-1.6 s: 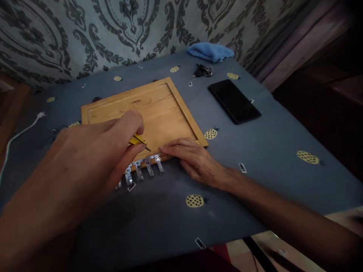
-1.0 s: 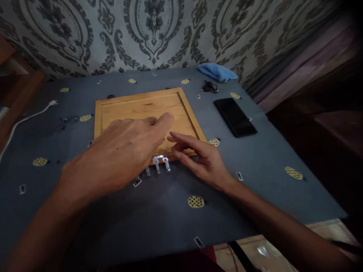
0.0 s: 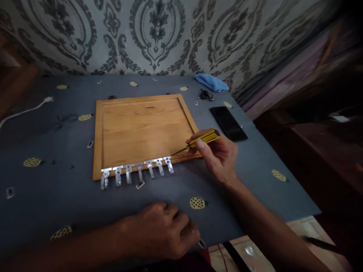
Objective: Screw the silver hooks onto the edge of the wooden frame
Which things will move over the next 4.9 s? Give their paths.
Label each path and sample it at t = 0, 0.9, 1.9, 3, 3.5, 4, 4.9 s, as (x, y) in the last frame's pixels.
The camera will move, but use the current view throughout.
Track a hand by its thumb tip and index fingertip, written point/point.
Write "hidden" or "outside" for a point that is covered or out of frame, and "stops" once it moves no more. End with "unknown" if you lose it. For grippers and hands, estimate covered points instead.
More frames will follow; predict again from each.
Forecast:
yellow and black screwdriver: (199, 141) (195, 140) (196, 142) (195, 141) (185, 139) (163, 140) (147, 139)
left hand: (187, 230)/(189, 227) (185, 225)/(188, 220) (168, 172)/(170, 149) (174, 173)/(169, 148) (134, 156)/(135, 146) (76, 126)/(70, 118) (50, 132)/(44, 126)
right hand: (195, 141)/(191, 142) (196, 137)/(189, 137) (195, 141)/(188, 142) (195, 138)/(188, 142) (183, 135)/(179, 138) (157, 141)/(157, 143) unknown

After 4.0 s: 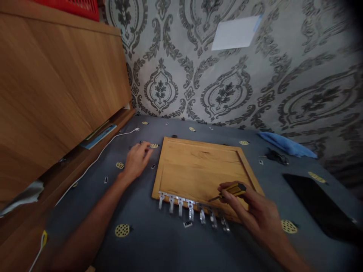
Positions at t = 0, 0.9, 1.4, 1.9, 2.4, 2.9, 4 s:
yellow and black screwdriver: (229, 192) (203, 181) (194, 178) stops
silver metal hook: hidden hidden hidden (121, 166) (145, 159) (147, 164) (153, 189)
left hand: (153, 151)/(151, 145) (134, 148)/(132, 144) (136, 151)/(134, 145) (137, 150)/(137, 146) (144, 154)/(141, 159) (148, 159)/(144, 164) (152, 156)/(144, 162)

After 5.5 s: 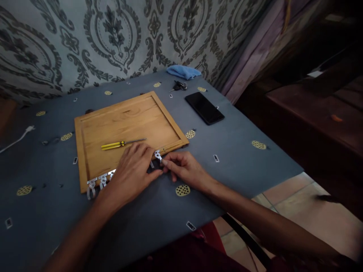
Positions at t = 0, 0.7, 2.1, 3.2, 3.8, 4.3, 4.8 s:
right hand: (161, 160)/(163, 170) (168, 158)/(159, 154) (167, 164)/(157, 162) (167, 164)/(158, 160) stops

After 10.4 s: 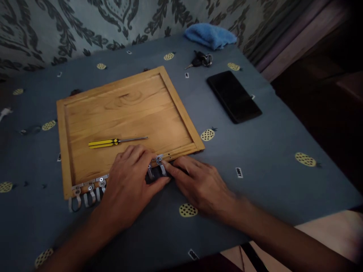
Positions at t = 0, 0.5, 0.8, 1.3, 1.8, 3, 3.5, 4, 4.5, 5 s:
left hand: (164, 174)/(158, 163) (163, 174)/(158, 163) (164, 174)/(158, 164) (164, 173)/(158, 163) (164, 173)/(158, 164) (158, 178)/(151, 165) (158, 177)/(151, 166) (155, 179)/(151, 163) (111, 148)/(116, 145) (99, 145)/(103, 144)

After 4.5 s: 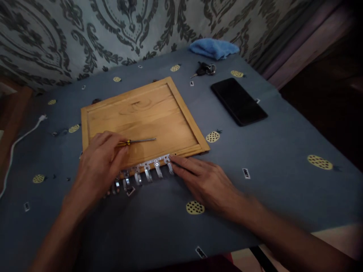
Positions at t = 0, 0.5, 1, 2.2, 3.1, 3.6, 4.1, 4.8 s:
yellow and black screwdriver: (128, 142) (128, 143) (111, 134) (139, 150) (135, 149) (133, 148) (126, 147) (127, 137)
left hand: (127, 146)/(130, 144) (116, 145)/(119, 144) (104, 130)/(98, 121) (136, 151)/(146, 131) (146, 147)/(134, 139) (141, 150)/(134, 137) (137, 144)/(122, 141) (130, 132)/(121, 130)

